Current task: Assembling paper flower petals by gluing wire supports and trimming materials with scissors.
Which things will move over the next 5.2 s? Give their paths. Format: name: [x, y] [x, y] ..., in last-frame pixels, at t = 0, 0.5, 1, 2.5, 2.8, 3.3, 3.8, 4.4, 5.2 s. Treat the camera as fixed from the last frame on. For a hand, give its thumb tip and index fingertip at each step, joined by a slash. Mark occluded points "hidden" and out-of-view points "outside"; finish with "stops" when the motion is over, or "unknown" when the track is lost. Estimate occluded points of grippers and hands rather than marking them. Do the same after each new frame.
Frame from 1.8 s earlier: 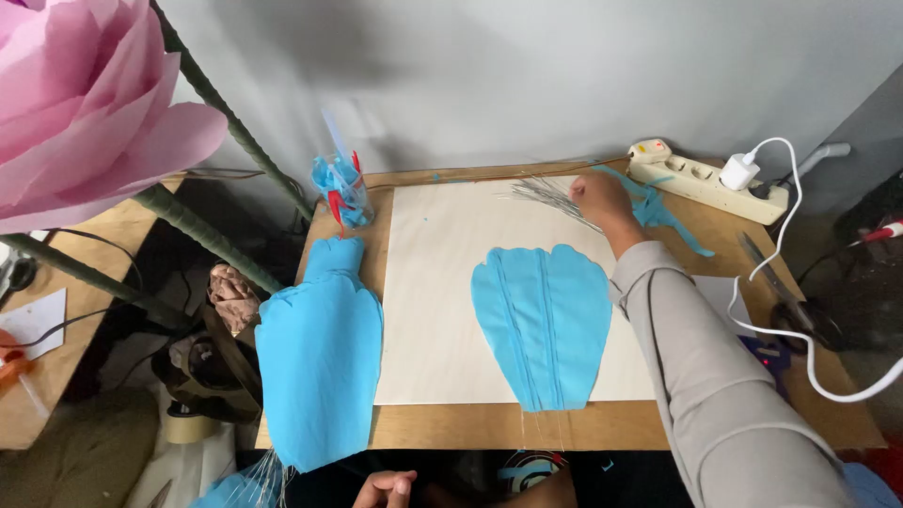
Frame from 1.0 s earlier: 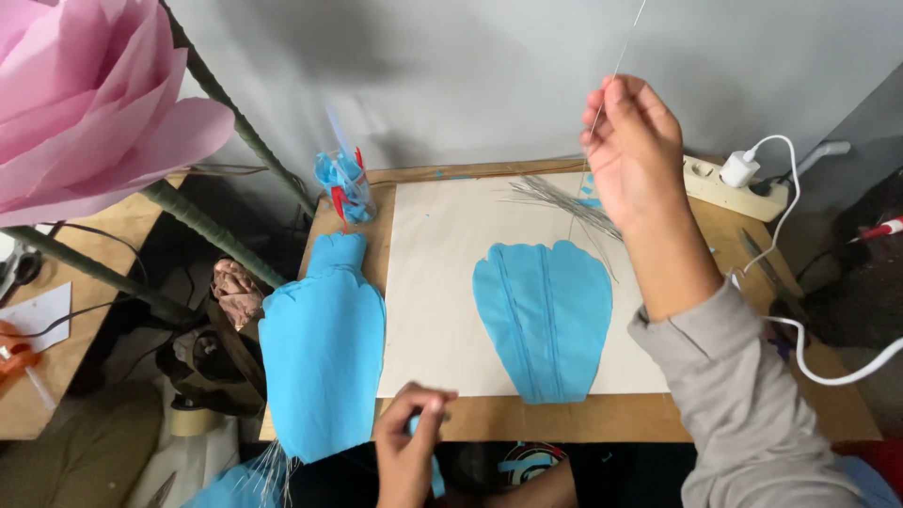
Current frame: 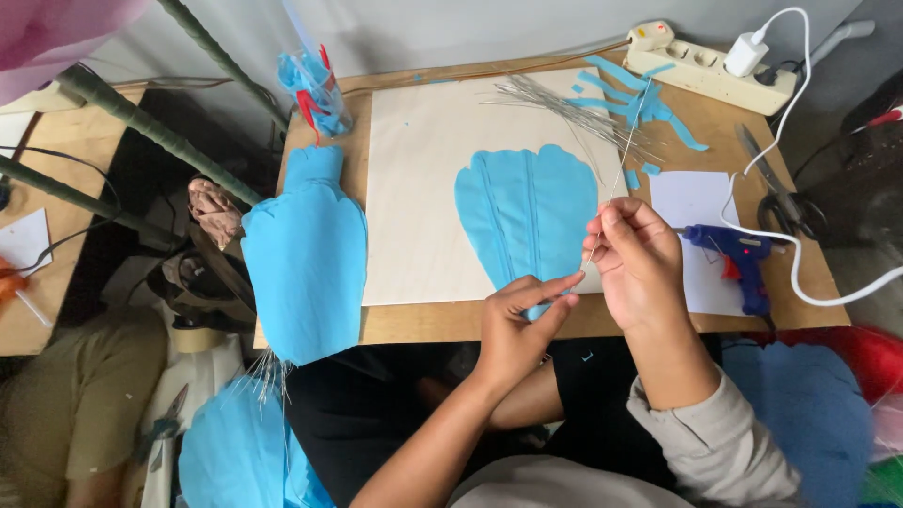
thin metal wire: [617, 178] [547, 255] [476, 216] [497, 229] [506, 246] [546, 253] [597, 246] [549, 247] [544, 246]
blue scalloped paper petal with ribs: [528, 216] [528, 216] [528, 216] [528, 216] [528, 216] [528, 216] [504, 227] [496, 230] [496, 228]
long blue paper strip: [538, 313] [507, 348] [486, 326] [472, 318] [456, 302] [451, 303] [463, 326] [453, 327] [453, 327]
left hand: [575, 300]/[577, 279] [545, 265]/[544, 257] [511, 250]/[506, 242] [490, 224]/[489, 220] [459, 199]/[460, 195] [463, 181]/[472, 171] [530, 259]/[507, 216] [533, 216]/[522, 185] [532, 222]/[520, 188]
right hand: [612, 210]/[606, 209] [556, 253]/[550, 245] [545, 293]/[542, 287] [570, 331]/[565, 321] [574, 341]/[569, 331] [605, 333]/[601, 321] [620, 320]/[622, 295] [575, 317]/[569, 296] [566, 314]/[563, 295]

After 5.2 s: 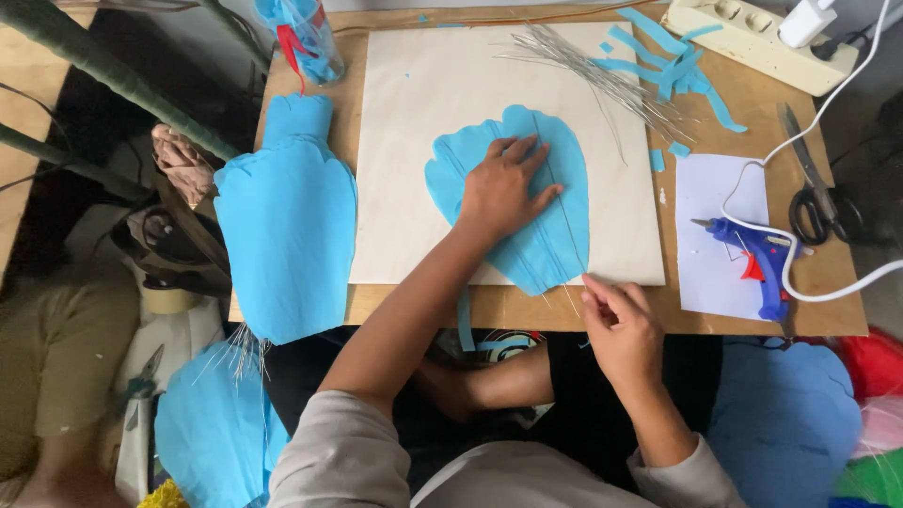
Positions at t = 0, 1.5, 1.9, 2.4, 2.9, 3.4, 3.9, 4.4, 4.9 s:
blue hot glue gun: [756, 246] [756, 246] [756, 246] [756, 246] [764, 248] [775, 251] [683, 185] [615, 94] [608, 99]
right hand: [583, 297]/[583, 277] [582, 297]/[583, 278] [582, 300]/[581, 282] [580, 302]/[579, 284] [746, 281]/[775, 267] [790, 285]/[794, 275] [689, 206]/[677, 213] [612, 104]/[615, 122] [607, 108]/[609, 125]

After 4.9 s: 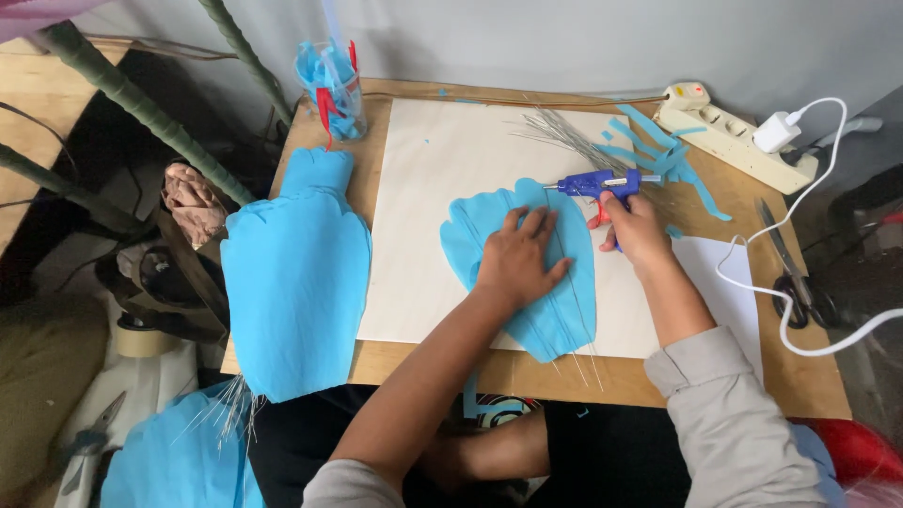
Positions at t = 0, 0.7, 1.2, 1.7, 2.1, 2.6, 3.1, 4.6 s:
blue hot glue gun: [601, 186] [606, 189] [604, 192] [603, 196] [606, 195] [608, 197] [609, 199] [759, 330]
right hand: [601, 193]/[601, 208] [596, 204]/[616, 218] [592, 205]/[617, 214] [593, 211]/[618, 220] [599, 213]/[622, 224] [600, 214]/[622, 224] [602, 217]/[624, 224] [592, 275]/[594, 266]

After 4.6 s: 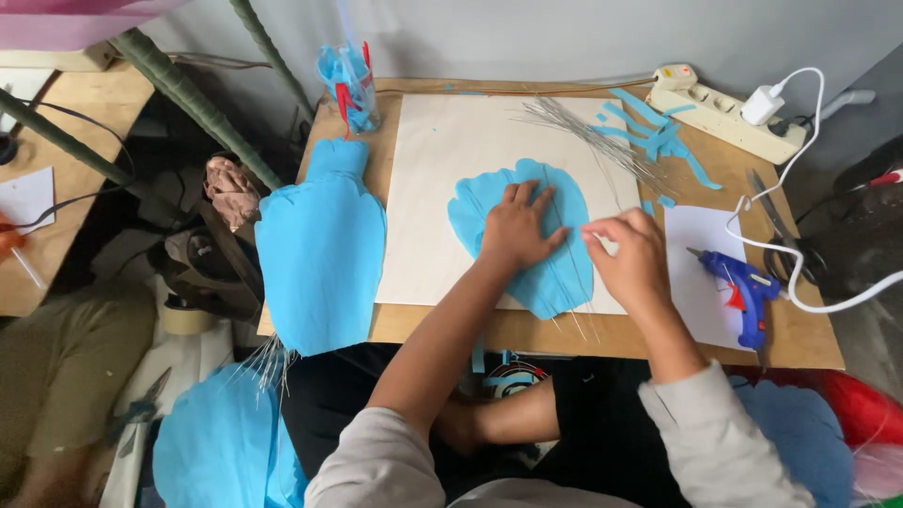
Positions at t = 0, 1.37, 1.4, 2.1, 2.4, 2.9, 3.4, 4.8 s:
long blue paper strip: [478, 350] [444, 248] [448, 255] [555, 305] [557, 305] [570, 310] [571, 312] [578, 270]
left hand: [565, 231]/[549, 189] [535, 216]/[535, 181] [534, 216]/[535, 181] [563, 231]/[547, 191] stops
right hand: [585, 239]/[586, 230] [453, 207]/[454, 205] [458, 206]/[454, 201] [613, 281]/[599, 271] [600, 307]/[581, 295] [594, 309]/[583, 306] [602, 319]/[590, 305] [557, 183]/[557, 181]

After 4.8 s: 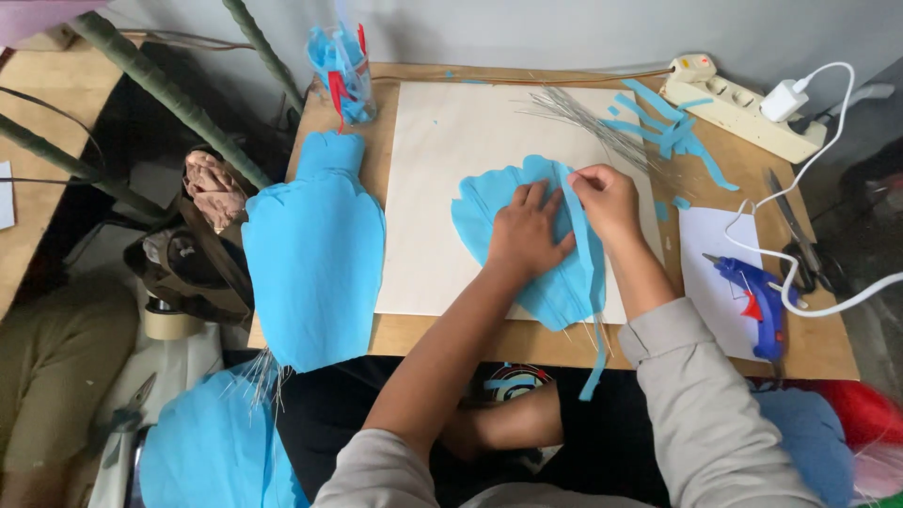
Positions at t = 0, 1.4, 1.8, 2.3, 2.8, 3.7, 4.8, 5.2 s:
right hand: [573, 181]/[573, 178] [565, 175]/[567, 174] [564, 176]/[567, 174] [576, 169]/[576, 165] [576, 187]/[556, 179] stops

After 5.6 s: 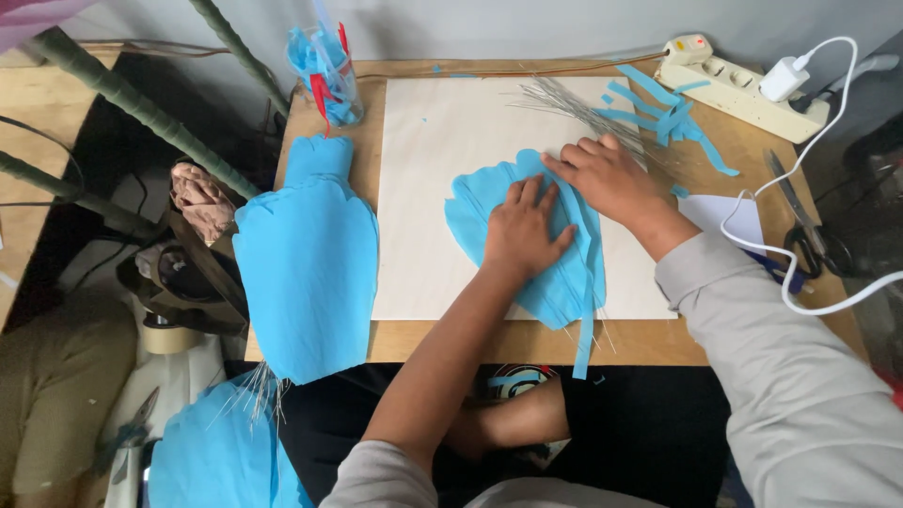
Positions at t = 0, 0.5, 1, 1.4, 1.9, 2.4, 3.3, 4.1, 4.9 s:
left hand: [572, 230]/[552, 186] [570, 230]/[551, 187] [570, 231]/[550, 186] [569, 230]/[549, 186] [567, 229]/[550, 191] [528, 189]/[545, 171] [531, 196]/[532, 164] [534, 192]/[539, 168] [535, 193]/[541, 166]
right hand: [572, 168]/[545, 159] [582, 169]/[542, 158] [573, 174]/[544, 165] [573, 181]/[545, 172] [571, 186]/[546, 178] [573, 184]/[550, 185] [557, 218]/[570, 197] [600, 316]/[599, 305] [614, 369]/[607, 359]

